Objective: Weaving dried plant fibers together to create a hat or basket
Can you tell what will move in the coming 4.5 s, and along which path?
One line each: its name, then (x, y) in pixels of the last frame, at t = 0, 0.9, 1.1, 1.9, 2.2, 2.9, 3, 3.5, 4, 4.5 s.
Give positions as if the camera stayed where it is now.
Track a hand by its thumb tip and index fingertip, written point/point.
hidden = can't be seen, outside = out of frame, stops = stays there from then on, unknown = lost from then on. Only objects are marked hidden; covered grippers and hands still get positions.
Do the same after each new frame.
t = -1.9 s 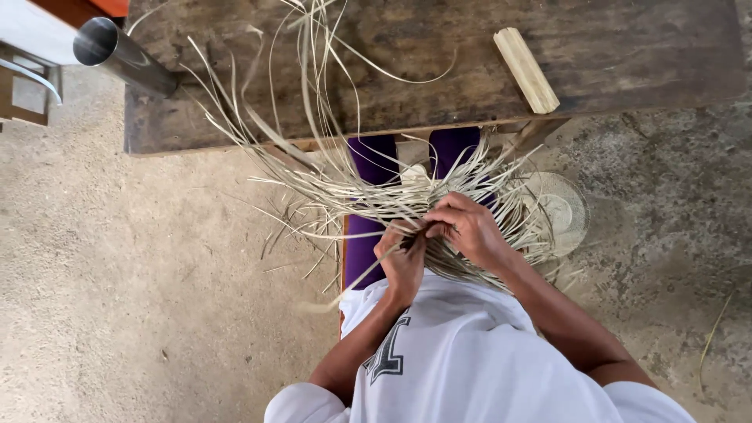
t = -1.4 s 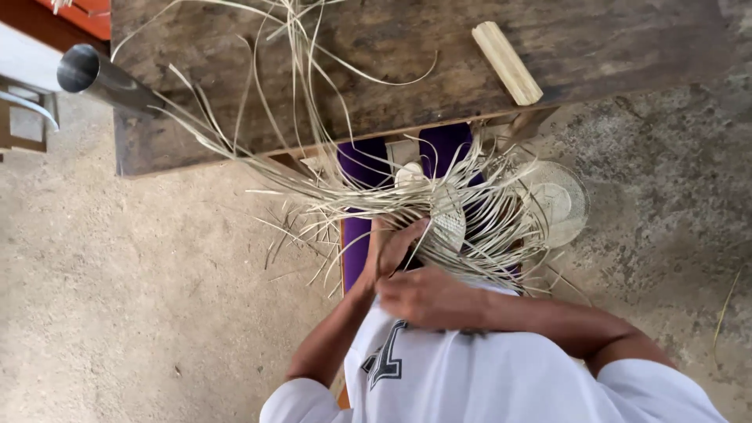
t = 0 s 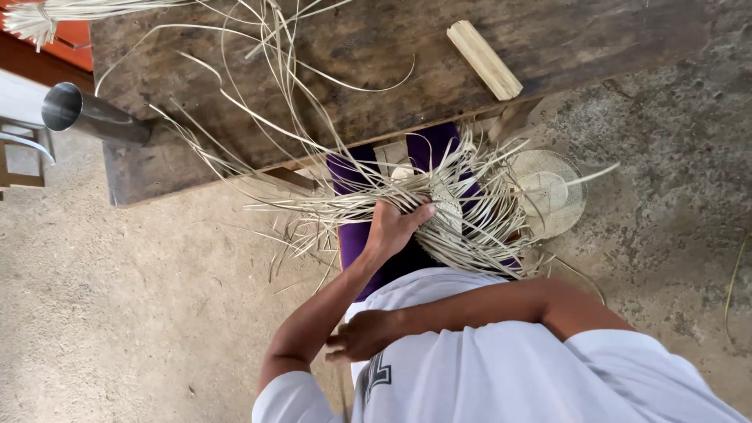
partly woven straw piece with loose fibers: (443, 216) (425, 212) (425, 212) (422, 227) (421, 226) (428, 223) (427, 222) (431, 213) (426, 213) (422, 218)
left hand: (431, 208)/(426, 211) (400, 237)/(405, 243) (401, 238)/(406, 243) (405, 237)/(409, 240) (398, 236)/(403, 238) (394, 240)/(397, 238) (391, 242)/(396, 242) (402, 234)/(406, 236) (405, 241)/(409, 235) (401, 235)/(404, 231)
right hand: (347, 346)/(336, 352) (409, 251)/(421, 258) (409, 252)/(423, 258) (404, 240)/(396, 243) (357, 111)/(339, 107) (382, 245)/(405, 222) (379, 247)/(406, 230) (423, 258)/(412, 248) (406, 236)/(412, 235) (403, 238)/(411, 231)

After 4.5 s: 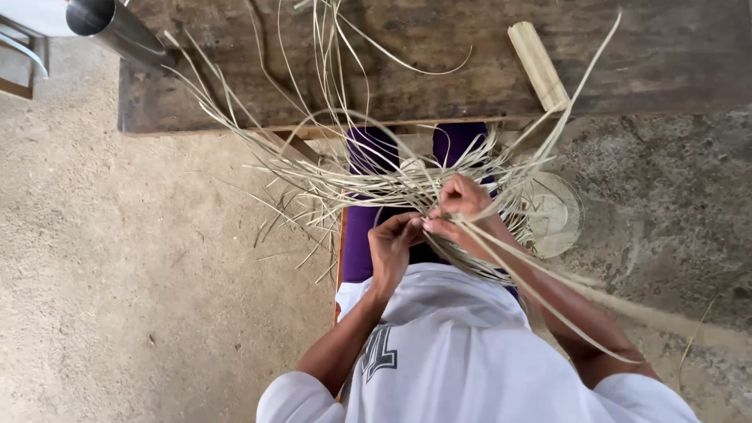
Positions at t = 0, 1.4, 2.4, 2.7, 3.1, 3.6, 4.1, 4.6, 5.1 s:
left hand: (420, 222)/(424, 219) (420, 219)/(425, 222) (422, 217)/(427, 229) (417, 211)/(427, 217) (431, 219)/(431, 220) (423, 213)/(426, 219) (434, 218)/(440, 230) (428, 215)/(431, 219) (429, 218)/(431, 223)
right hand: (424, 224)/(433, 219) (416, 218)/(430, 208) (412, 212)/(419, 207) (430, 227)/(433, 223) (407, 187)/(415, 192) (421, 210)/(427, 209) (408, 199)/(418, 196) (419, 195)/(420, 200) (420, 201)/(420, 201)

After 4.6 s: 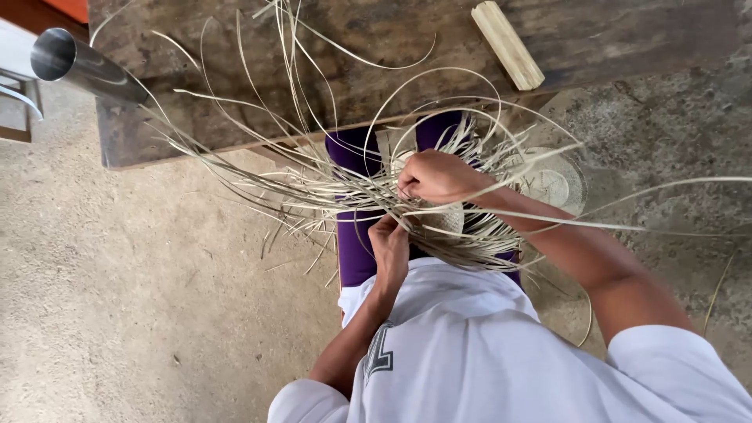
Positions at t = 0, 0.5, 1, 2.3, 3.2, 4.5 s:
left hand: (414, 209)/(418, 213) (415, 212)/(418, 217) (413, 208)/(417, 217) (409, 213)/(408, 237) (428, 221)/(424, 235) (417, 226)/(405, 222)
right hand: (401, 191)/(403, 195) (403, 197)/(403, 197) (405, 193)/(406, 194) (433, 226)/(431, 221) (354, 152)/(368, 159) (436, 259)/(430, 208)

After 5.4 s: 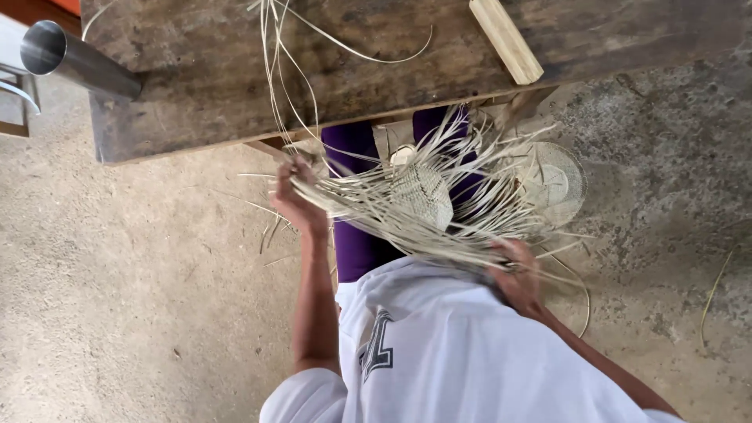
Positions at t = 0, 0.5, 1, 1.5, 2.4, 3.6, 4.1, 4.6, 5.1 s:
left hand: (291, 162)/(303, 166) (259, 149)/(244, 157) (391, 214)/(399, 224) (390, 190)/(389, 178) (416, 218)/(417, 221) (405, 192)/(413, 194) (403, 217)/(389, 214) (403, 210)/(404, 214) (401, 213)/(406, 216)
right hand: (501, 252)/(497, 242) (563, 274)/(589, 292) (428, 254)/(442, 241) (413, 237)/(426, 245) (412, 227)/(419, 216) (316, 332)/(301, 335) (409, 234)/(428, 237) (408, 226)/(426, 240) (443, 212)/(436, 186)

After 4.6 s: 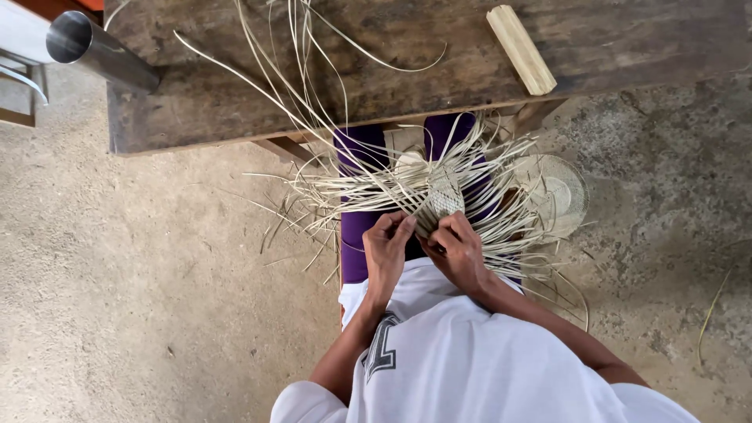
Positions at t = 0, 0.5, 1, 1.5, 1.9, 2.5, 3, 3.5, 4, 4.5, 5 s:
partly woven straw piece with loose fibers: (441, 201) (438, 212) (436, 213) (435, 218) (440, 201) (443, 198) (443, 213) (440, 205) (439, 212) stops
left hand: (414, 217)/(414, 221) (412, 219)/(416, 223) (413, 220)/(414, 224) (408, 225)/(415, 223) (410, 220)/(401, 208) (418, 220)/(423, 221) (425, 232)/(423, 229) (413, 219)/(414, 215) (411, 221)/(415, 220) (412, 220)/(418, 217) (409, 216)/(414, 222)
right hand: (418, 233)/(435, 247) (452, 220)/(447, 195) (417, 152)/(413, 137) (401, 222)/(408, 209) (421, 236)/(424, 233) (419, 224)/(435, 228) (405, 219)/(410, 216) (438, 227)/(448, 230) (429, 254)/(437, 255) (422, 223)/(416, 225) (385, 194)/(384, 170)

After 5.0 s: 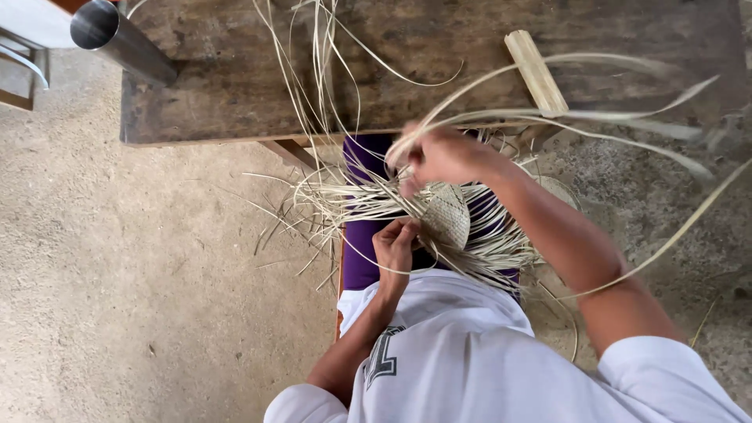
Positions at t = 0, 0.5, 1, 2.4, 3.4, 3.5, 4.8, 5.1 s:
partly woven straw piece with loose fibers: (444, 217) (438, 225) (449, 233) (448, 223) stops
right hand: (400, 197)/(400, 174) (404, 225)/(410, 209) (426, 235)/(431, 230) (412, 210)/(418, 202) (403, 192)/(413, 188) (414, 208)/(421, 203) (437, 227)/(438, 231) (418, 207)/(423, 207)

